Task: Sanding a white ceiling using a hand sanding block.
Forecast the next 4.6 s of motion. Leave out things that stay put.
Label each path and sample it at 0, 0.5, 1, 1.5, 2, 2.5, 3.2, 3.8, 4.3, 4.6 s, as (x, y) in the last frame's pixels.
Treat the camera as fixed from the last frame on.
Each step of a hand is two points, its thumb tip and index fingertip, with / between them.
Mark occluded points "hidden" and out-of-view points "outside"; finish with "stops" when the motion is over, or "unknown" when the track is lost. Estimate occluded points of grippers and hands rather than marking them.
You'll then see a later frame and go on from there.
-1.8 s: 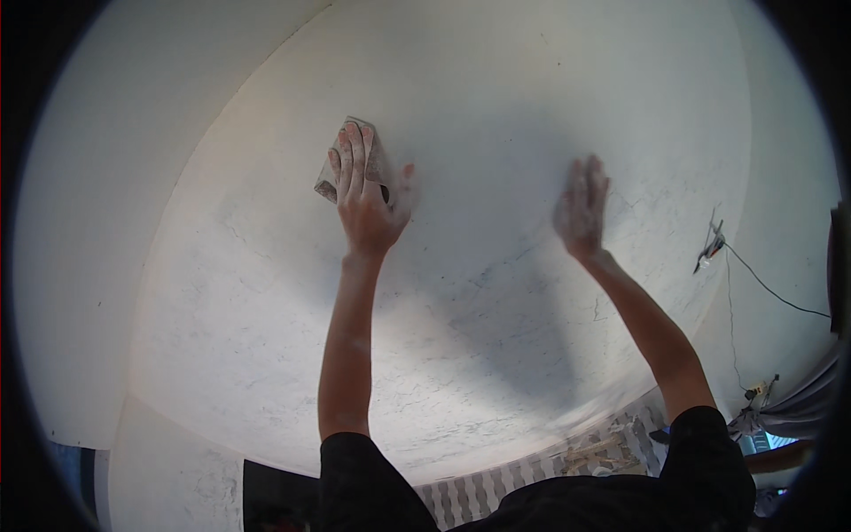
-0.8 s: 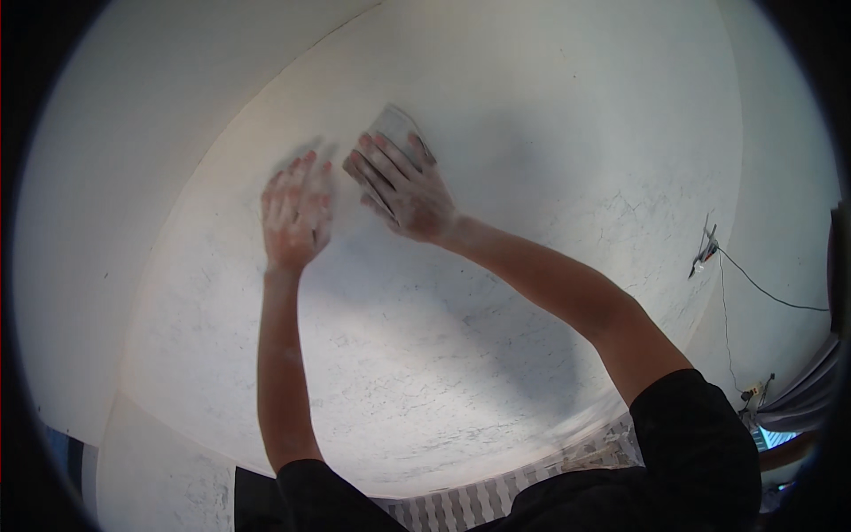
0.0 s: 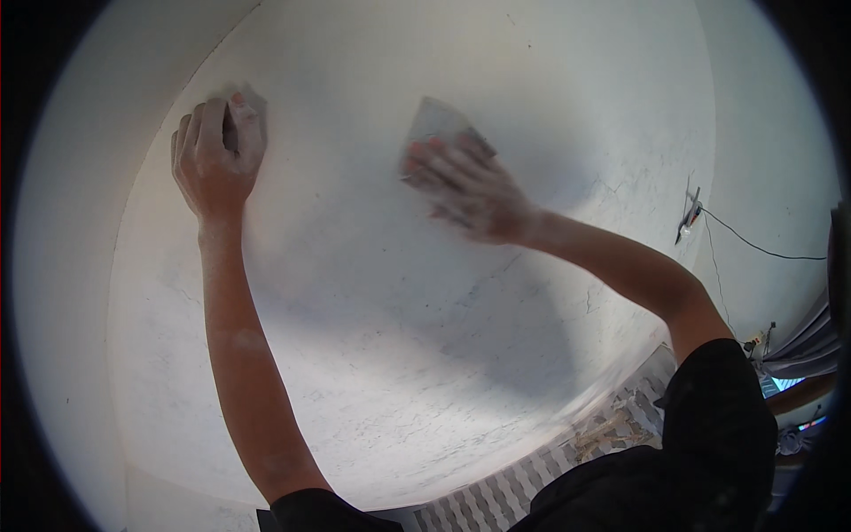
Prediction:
grey sandpaper pad: (445, 144) (482, 161) (520, 153) (501, 140) (533, 126) (565, 154) (584, 152) (563, 178) (524, 215) (487, 145)
left hand: (245, 96)/(237, 111) (244, 93)/(234, 104) (257, 85)/(239, 89) (252, 84)/(233, 81) (261, 80)/(243, 80) (238, 89)/(223, 90) (238, 87)/(223, 87) (234, 92)/(220, 90) (248, 89)/(235, 93) (252, 88)/(239, 95)
right hand: (428, 190)/(411, 143) (459, 216)/(440, 176) (495, 198)/(488, 155) (485, 212)/(478, 170) (500, 164)/(513, 118) (530, 179)/(551, 140) (552, 171)/(566, 135) (540, 193)/(561, 158) (501, 237)/(514, 197) (453, 198)/(456, 152)

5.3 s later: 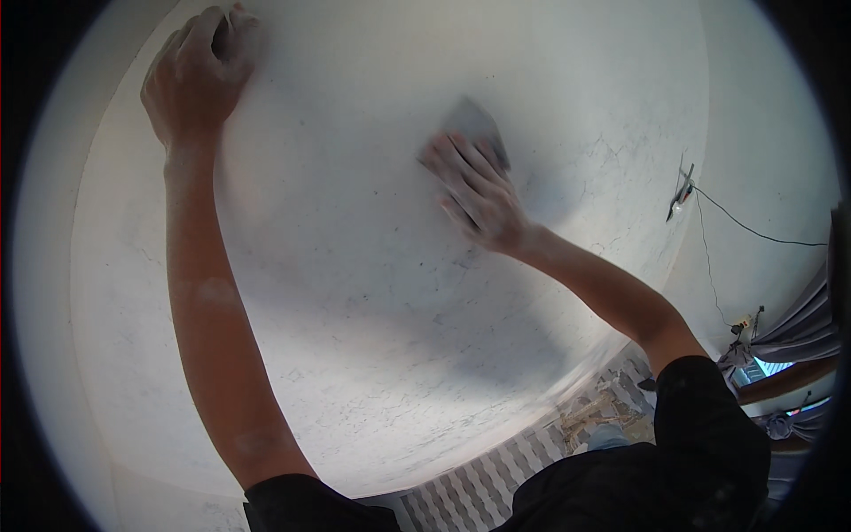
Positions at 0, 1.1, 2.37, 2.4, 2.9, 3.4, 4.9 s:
grey sandpaper pad: (465, 142) (428, 68) (555, 74) (548, 99) (545, 168) (540, 180) (448, 134)
left hand: (234, 21)/(214, 30) (236, 26)/(224, 49) (205, 44)/(193, 77) (202, 44)/(191, 75) (195, 40)/(188, 55) (200, 42)/(194, 57) (199, 47)/(190, 53)
right hand: (435, 198)/(424, 154) (395, 124)/(400, 66) (533, 84)/(554, 55) (529, 108)/(546, 76) (523, 194)/(524, 160) (518, 204)/(521, 171) (431, 197)/(417, 160)

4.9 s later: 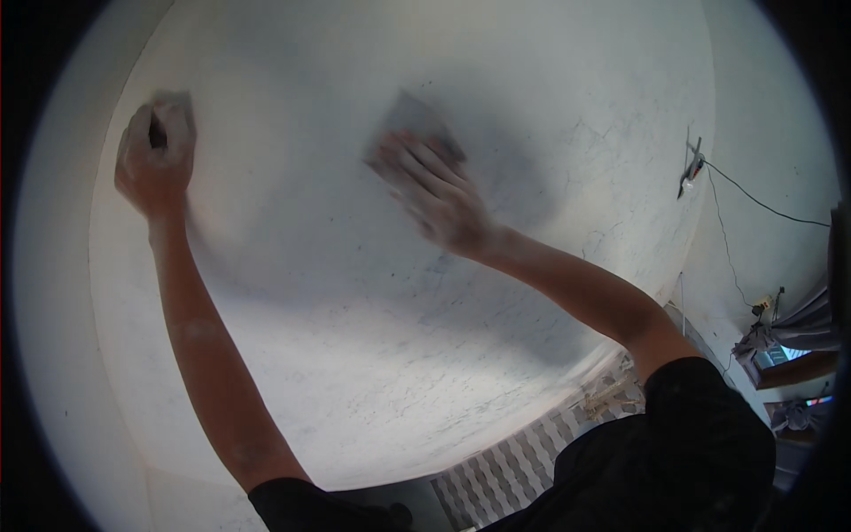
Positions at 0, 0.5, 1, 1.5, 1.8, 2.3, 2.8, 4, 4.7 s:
grey sandpaper pad: (415, 140) (417, 112) (481, 72) (513, 86) (535, 40) (582, 35) (593, 82) (597, 104) (515, 102)
right hand: (406, 203)/(384, 171) (394, 189)/(383, 133) (451, 140)/(452, 84) (491, 125)/(494, 74) (510, 90)/(508, 44) (556, 58)/(572, 25) (574, 92)/(594, 64) (577, 117)/(594, 86) (495, 143)/(488, 98)

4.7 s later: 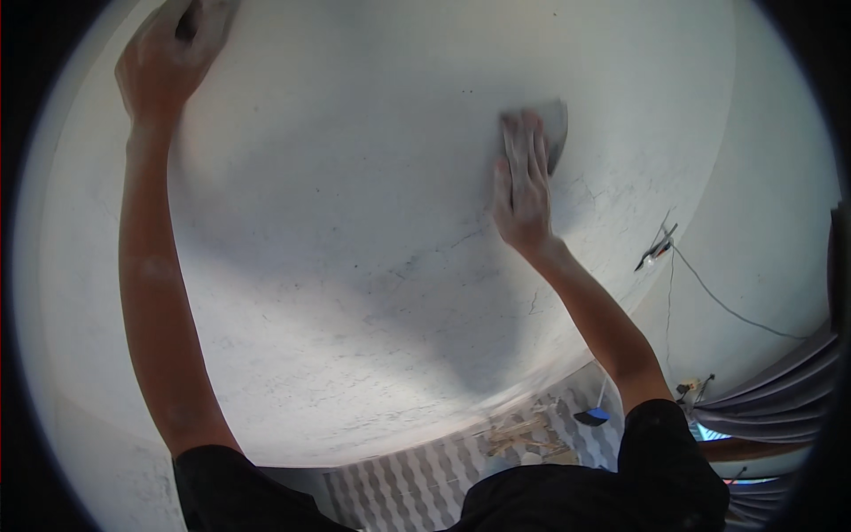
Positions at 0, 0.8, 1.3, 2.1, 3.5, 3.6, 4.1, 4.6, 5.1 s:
grey sandpaper pad: (535, 137) (481, 191) (451, 157) (376, 84) (274, 182) (274, 184) (145, 238) (108, 241) (71, 229)
left hand: (215, 1)/(196, 2) (304, 240)/(238, 230) (347, 277)/(292, 264) unknown
right hand: (500, 168)/(510, 124) (457, 221)/(453, 180) unknown

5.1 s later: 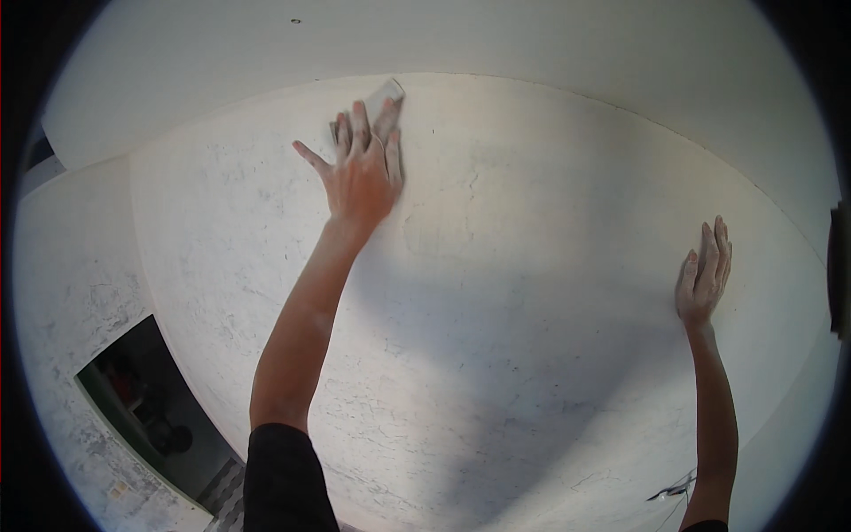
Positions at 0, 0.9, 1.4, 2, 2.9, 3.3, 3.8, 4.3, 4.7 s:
grey sandpaper pad: (368, 120) (386, 130) (383, 133) (401, 142) (416, 156) (424, 155) (432, 151) (428, 123) (450, 131)
left hand: (395, 143)/(393, 107) (416, 133)/(389, 109) (427, 136)/(395, 104) (440, 141)/(413, 111) (452, 160)/(436, 124) (459, 155)/(438, 122) (468, 154)/(450, 123) (466, 126)/(451, 97) (484, 142)/(472, 107)

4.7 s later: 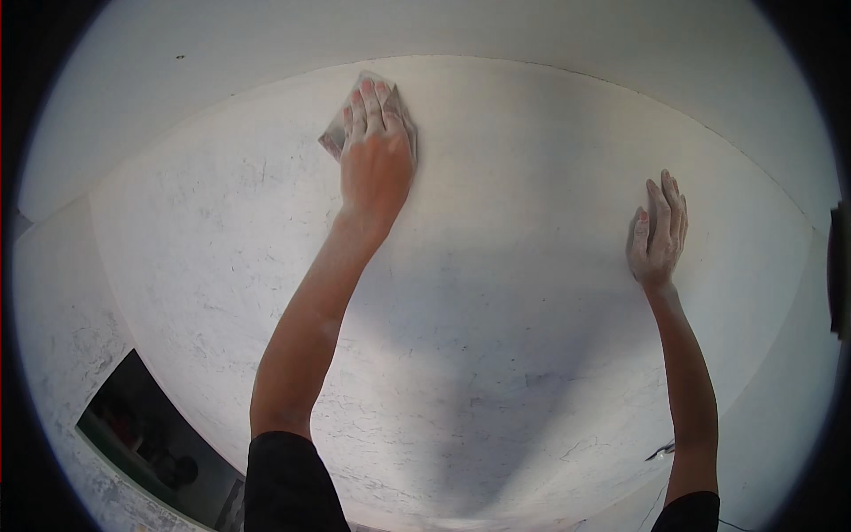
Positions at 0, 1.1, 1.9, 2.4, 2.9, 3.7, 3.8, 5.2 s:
grey sandpaper pad: (363, 118) (418, 145) (463, 141) (468, 136) (474, 140) (480, 142) (479, 144) (540, 136)
left hand: (400, 123)/(383, 90) (447, 145)/(434, 110) (496, 146)/(486, 108) (513, 150)/(500, 107) (515, 167)/(508, 114) (502, 186)/(529, 155) (499, 187)/(526, 154) (517, 207)/(548, 164)

